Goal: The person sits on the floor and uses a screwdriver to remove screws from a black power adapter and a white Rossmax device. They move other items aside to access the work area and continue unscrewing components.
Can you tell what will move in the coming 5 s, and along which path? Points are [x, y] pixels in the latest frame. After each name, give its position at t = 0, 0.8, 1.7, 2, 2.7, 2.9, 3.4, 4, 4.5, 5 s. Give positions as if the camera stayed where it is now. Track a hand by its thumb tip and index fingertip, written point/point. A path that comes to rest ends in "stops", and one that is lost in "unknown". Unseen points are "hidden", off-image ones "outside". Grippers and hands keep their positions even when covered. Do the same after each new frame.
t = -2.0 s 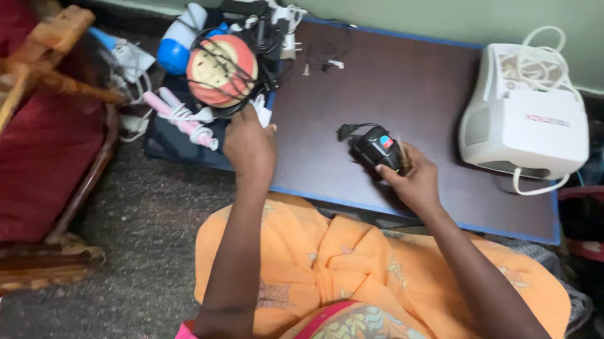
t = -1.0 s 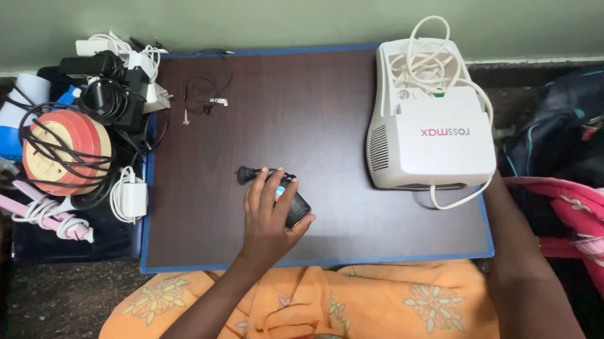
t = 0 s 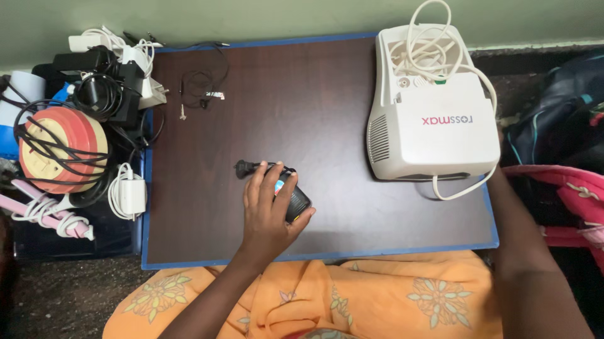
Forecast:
black power adapter with cord: [289, 197] [289, 187] [288, 184] [301, 182] [276, 186] [275, 187] [272, 190] stops
amber-handled screwdriver: hidden hidden [331, 163] [322, 174] [315, 225] [301, 233] stops
clear plastic cover: hidden [432, 32] [134, 174] stops
left hand: [314, 210]/[296, 178] [310, 210]/[277, 163] [305, 213]/[265, 154] [288, 202]/[262, 155] [247, 167]/[276, 165] [245, 169]/[275, 166] [246, 173]/[272, 169] stops
right hand: [458, 133]/[467, 130] [465, 63]/[475, 32] [326, 171]/[328, 149] [311, 185]/[311, 163] [315, 235]/[314, 215] [301, 244]/[301, 225] stops

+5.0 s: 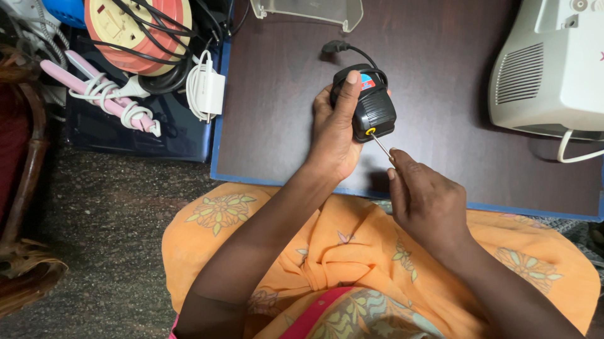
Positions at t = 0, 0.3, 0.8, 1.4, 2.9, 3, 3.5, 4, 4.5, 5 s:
black power adapter with cord: [371, 105] [369, 103] [402, 110] [399, 129] [402, 118] [402, 117] [395, 115] [383, 86] [389, 93] [388, 104]
amber-handled screwdriver: [392, 158] [390, 176] [430, 132] [474, 111] [459, 118] [464, 116] [454, 122] [402, 153] [414, 135] [431, 139]
left hand: [352, 76]/[369, 81] [355, 78]/[362, 77] [362, 79]/[387, 76] [394, 116]/[411, 78] [408, 125]/[403, 89] [411, 130]/[402, 85] [403, 121]/[399, 69] [377, 87]/[371, 47] [395, 99]/[377, 50] [382, 96]/[384, 64]
right hand: [392, 172]/[395, 153] [387, 174]/[371, 173] [397, 162]/[437, 106] [458, 116]/[450, 102] [432, 123]/[445, 112] [428, 127]/[440, 118] [427, 125]/[437, 119] [402, 153]/[402, 145] [397, 147]/[405, 128] [418, 152]/[417, 142]

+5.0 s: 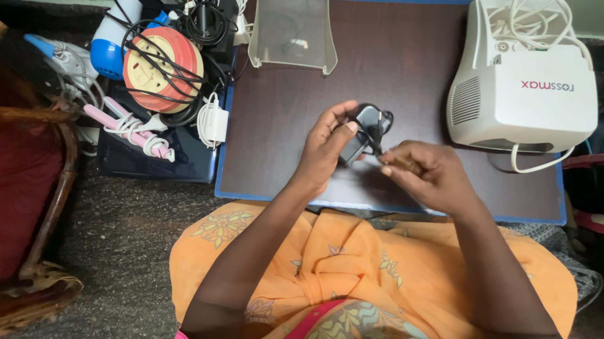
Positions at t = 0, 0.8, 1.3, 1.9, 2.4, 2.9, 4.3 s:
black power adapter with cord: [361, 135] [351, 134] [340, 137] [324, 109] [368, 113] [366, 119] [345, 135]
amber-handled screwdriver: [396, 161] [409, 176] [523, 107] [452, 117] [407, 125] [408, 129] [391, 138]
left hand: [354, 128]/[355, 104] [342, 117]/[354, 99] [334, 128]/[351, 113] [305, 101]/[325, 89] [331, 106]/[338, 86] [339, 118]/[343, 124] [322, 108]/[346, 99]
right hand: [387, 172]/[386, 164] [392, 181]/[398, 182] [495, 105]/[499, 104] [437, 116]/[445, 93] [389, 135]/[380, 119] [388, 139]/[380, 119] [395, 148]/[393, 129]

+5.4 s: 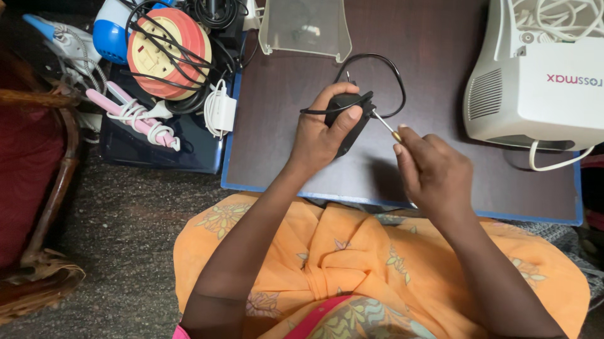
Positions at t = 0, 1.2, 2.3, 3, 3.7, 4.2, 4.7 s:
left hand: [359, 111]/[355, 93] [343, 99]/[351, 88] [355, 108]/[353, 92] [351, 103]/[350, 88] [356, 108]/[352, 91] [355, 109]/[350, 90] [360, 111]/[352, 92]

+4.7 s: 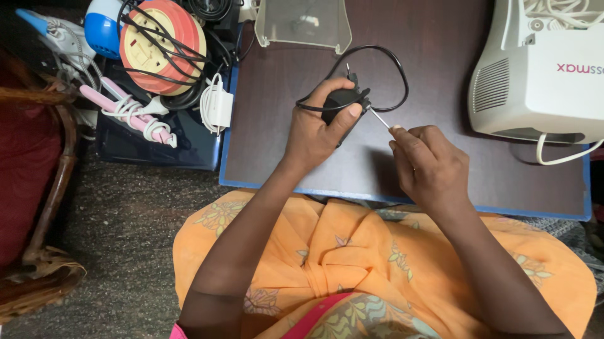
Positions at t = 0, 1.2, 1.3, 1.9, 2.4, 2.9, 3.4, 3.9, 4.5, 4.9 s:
amber-handled screwdriver: [392, 130] [395, 131] [401, 134] [358, 165] [358, 166] [353, 171] [354, 171] [352, 170] [359, 169] [367, 160]
left hand: [358, 108]/[350, 89] [317, 81]/[347, 85] [310, 78]/[344, 82] [320, 84]/[338, 72] [322, 86]/[338, 73] [337, 99]/[340, 79] [319, 93]/[324, 73] [330, 106]/[329, 83] [318, 96]/[324, 79] [316, 95]/[327, 80]
right hand: [394, 142]/[394, 130] [400, 142]/[394, 131] [401, 149]/[398, 132] [365, 180]/[361, 162] [365, 181]/[360, 164] [363, 185]/[355, 171] [360, 181]/[358, 167] [362, 181]/[356, 172] [363, 181]/[361, 166] [378, 171]/[368, 158]

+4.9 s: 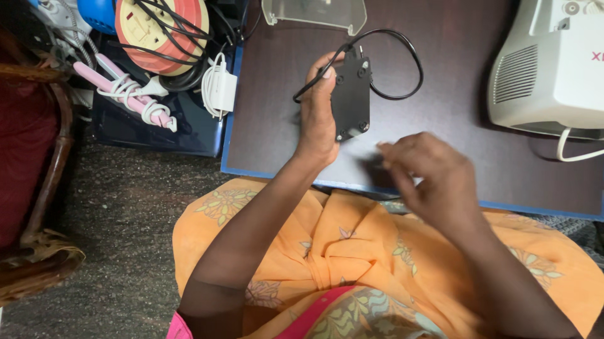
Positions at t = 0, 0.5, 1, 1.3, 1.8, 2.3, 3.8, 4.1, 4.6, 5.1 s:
black power adapter with cord: [350, 98] [344, 94] [350, 93] [350, 93] [370, 114] [370, 114] [369, 84] [368, 100] [374, 116] [370, 101]
amber-handled screwdriver: [381, 147] [397, 142] [389, 140] [409, 130] [404, 120] [405, 123] [441, 101] [496, 90] [392, 97] [443, 86]
left hand: [328, 74]/[341, 57] [318, 67]/[336, 50] [332, 72]/[340, 51] [333, 69]/[342, 51] [359, 79]/[375, 71] [362, 81]/[376, 71] [361, 68]/[370, 57] [368, 126]/[376, 77] [379, 142]/[380, 83] [362, 129]/[360, 74]
right hand: [392, 159]/[383, 145] [402, 158]/[397, 138] [395, 154]/[392, 140] [417, 133]/[409, 123] [411, 134]/[410, 116] [413, 138]/[410, 118] [443, 119]/[444, 92] [496, 109]/[503, 84] [400, 118]/[412, 89] [448, 103]/[451, 83]

